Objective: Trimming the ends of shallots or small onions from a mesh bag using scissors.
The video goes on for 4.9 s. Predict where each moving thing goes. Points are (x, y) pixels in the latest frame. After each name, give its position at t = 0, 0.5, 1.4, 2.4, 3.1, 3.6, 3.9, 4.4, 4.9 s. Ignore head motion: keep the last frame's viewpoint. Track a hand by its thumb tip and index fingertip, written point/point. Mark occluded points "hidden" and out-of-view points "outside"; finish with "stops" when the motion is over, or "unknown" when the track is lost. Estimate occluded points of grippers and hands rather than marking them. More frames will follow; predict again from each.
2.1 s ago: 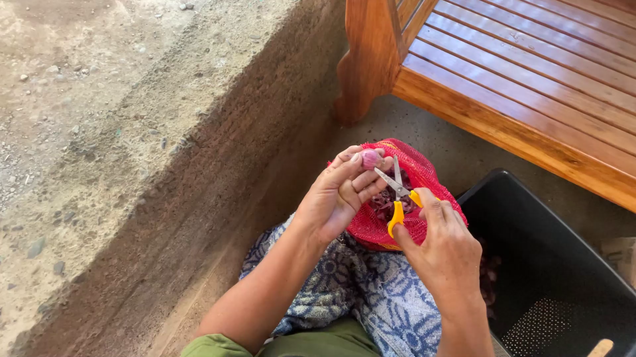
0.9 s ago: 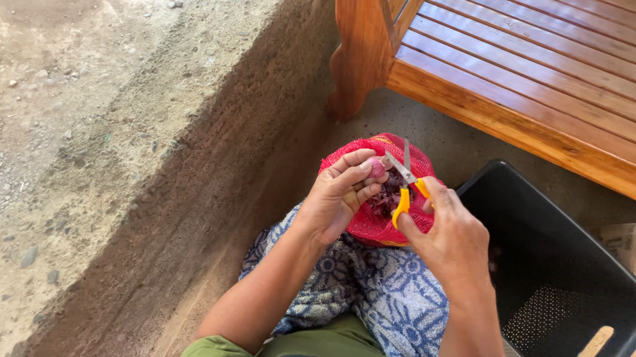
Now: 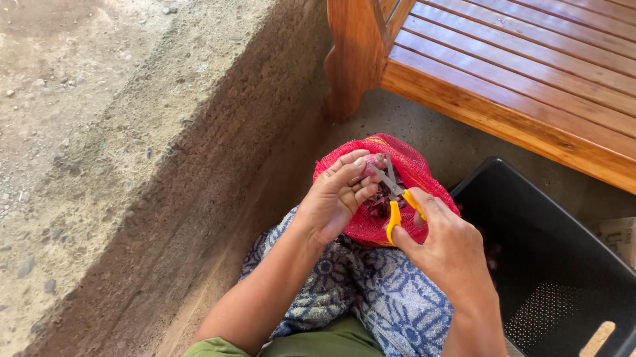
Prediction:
yellow-handled scissors: (396, 191) (401, 187) (422, 180) (409, 185) (409, 189) (407, 186) (422, 179) (412, 188) (411, 193)
left hand: (357, 161)/(367, 152) (360, 165)/(369, 157) (360, 163)/(369, 155) (371, 164)/(376, 150) (365, 159)/(376, 151) (360, 159)/(375, 155) (361, 156)/(379, 159) (371, 161)/(381, 152) (373, 164)/(378, 151)
right hand: (394, 228)/(414, 187) (404, 220)/(418, 186) (426, 208)/(436, 181) (416, 216)/(424, 184) (419, 214)/(424, 188) (410, 218)/(424, 185) (429, 207)/(437, 181) (422, 214)/(427, 191) (418, 228)/(430, 194)

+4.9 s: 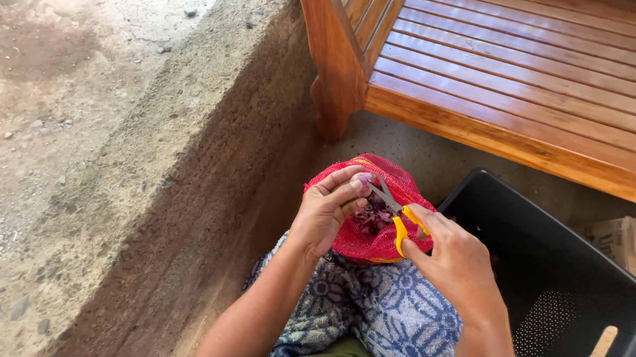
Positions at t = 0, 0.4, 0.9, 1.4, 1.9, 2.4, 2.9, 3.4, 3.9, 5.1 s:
yellow-handled scissors: (395, 208) (396, 207) (393, 209) (396, 200) (386, 205) (385, 206) (399, 199) (383, 206) (392, 202) (444, 207)
small purple shallot: (362, 183) (362, 184) (358, 181) (360, 182) (359, 184) (358, 185) (354, 183) (357, 183) (358, 188) (417, 215)
left hand: (356, 183)/(360, 170) (357, 184)/(360, 170) (356, 187)/(353, 169) (361, 193)/(355, 173) (361, 195)/(356, 175) (358, 196)/(356, 177) (356, 196)/(352, 180) (357, 194)/(347, 181) (345, 179)/(363, 173) (406, 200)/(415, 199)
right hand: (403, 241)/(413, 209) (402, 238)/(412, 206) (397, 242)/(411, 208) (399, 230)/(406, 204) (394, 236)/(404, 206) (389, 241)/(404, 204) (400, 230)/(413, 203) (388, 236)/(398, 207) (392, 240)/(402, 205) (411, 223)/(430, 200)

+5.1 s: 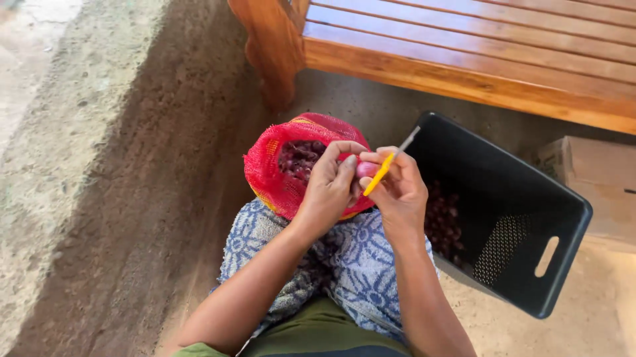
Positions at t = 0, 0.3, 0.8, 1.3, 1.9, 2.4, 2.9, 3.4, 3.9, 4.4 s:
yellow-handled scissors: (393, 157) (422, 161) (490, 204) (508, 231) (410, 164) (370, 175) (367, 179) (419, 177) (402, 172) (393, 167)
small purple shallot: (368, 170) (391, 177) hidden hidden hidden hidden hidden hidden hidden hidden
red mesh bag of shallots: (306, 166) (306, 166) (306, 166) (306, 166) (292, 172) (293, 171) (295, 167) (307, 171) stops
left hand: (354, 156)/(363, 153) (381, 168)/(395, 164) (316, 152)/(318, 155) (322, 135)/(321, 137) (306, 150)/(309, 139) (334, 194)/(347, 173) (331, 151)/(331, 152) (349, 145)/(353, 140) (392, 168)/(389, 155) (384, 171)/(385, 165)
right hand: (362, 179)/(378, 152) (393, 182)/(409, 155) (484, 221)/(499, 210) (483, 240)/(490, 234) (384, 194)/(391, 168) (361, 201)/(373, 170) (354, 204)/(362, 177) (399, 205)/(402, 181) (385, 202)/(389, 178) (382, 198)/(382, 175)

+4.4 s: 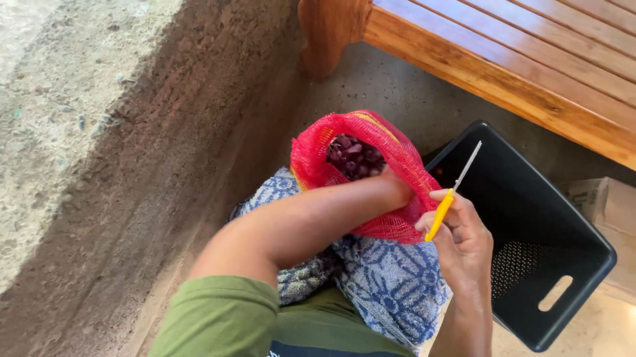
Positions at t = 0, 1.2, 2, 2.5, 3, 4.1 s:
yellow-handled scissors: (452, 191) (457, 197) (433, 151) (432, 187) (409, 189) (387, 179)
small purple shallot: hidden hidden (374, 179) (371, 156) (373, 148) (365, 162)
left hand: (417, 183)/(418, 177) (395, 146)/(396, 141) (362, 171)/(384, 170) (359, 158)/(369, 150) (358, 146)/(365, 135) (353, 159)/(368, 145)
right hand: (432, 220)/(436, 196) (432, 224)/(442, 200) (415, 178)/(419, 161) (401, 225)/(427, 185) (394, 230)/(425, 192) (388, 217)/(406, 181)

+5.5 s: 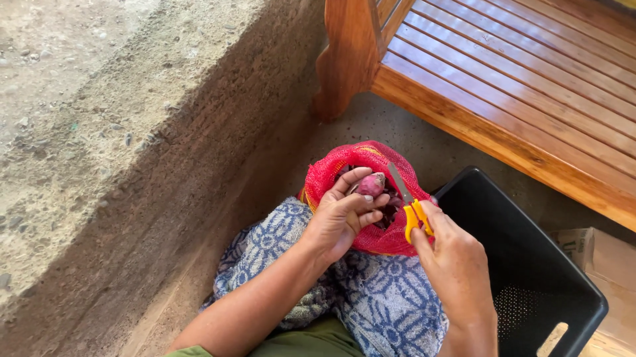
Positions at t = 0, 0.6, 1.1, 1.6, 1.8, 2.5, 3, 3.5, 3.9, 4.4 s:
yellow-handled scissors: (408, 201) (394, 203) (392, 201) (393, 200) (384, 208) (388, 212) (386, 212) (399, 212) (389, 211) (387, 210)
left hand: (367, 197)/(367, 172) (355, 185)/(359, 172) (357, 192)/(356, 175) (360, 200)/(354, 180) (361, 201)/(354, 181) (363, 203)/(353, 172) (363, 203)/(353, 172) (359, 192)/(357, 177) (366, 199)/(360, 175) (363, 198)/(359, 175)
right hand: (412, 230)/(423, 202) (401, 231)/(408, 205) (397, 231)/(406, 203) (397, 231)/(409, 203) (382, 245)/(404, 204) (390, 244)/(406, 211) (388, 246)/(406, 212) (396, 245)/(416, 214) (390, 245)/(408, 215) (388, 245)/(406, 212)

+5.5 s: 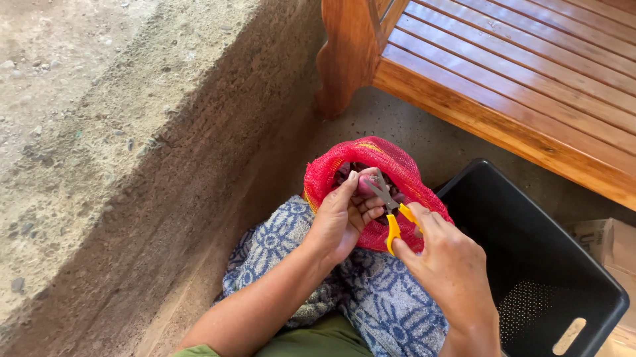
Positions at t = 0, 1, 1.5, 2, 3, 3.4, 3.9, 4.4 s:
yellow-handled scissors: (392, 206) (396, 208) (393, 214) (393, 213) (408, 203) (404, 203) (404, 205) (395, 209)
left hand: (351, 173)/(375, 173) (367, 172)/(374, 196) (370, 178)/(370, 203) (372, 180)/(374, 206) (361, 173)/(374, 172) (365, 177)/(375, 171) (365, 178)/(373, 170) (359, 173)/(381, 180)
right hand: (395, 240)/(414, 206) (401, 239)/(417, 205) (398, 252)/(416, 210) (404, 243)/(411, 213) (416, 232)/(424, 207) (408, 236)/(422, 205) (408, 236)/(424, 205) (401, 244)/(417, 208)

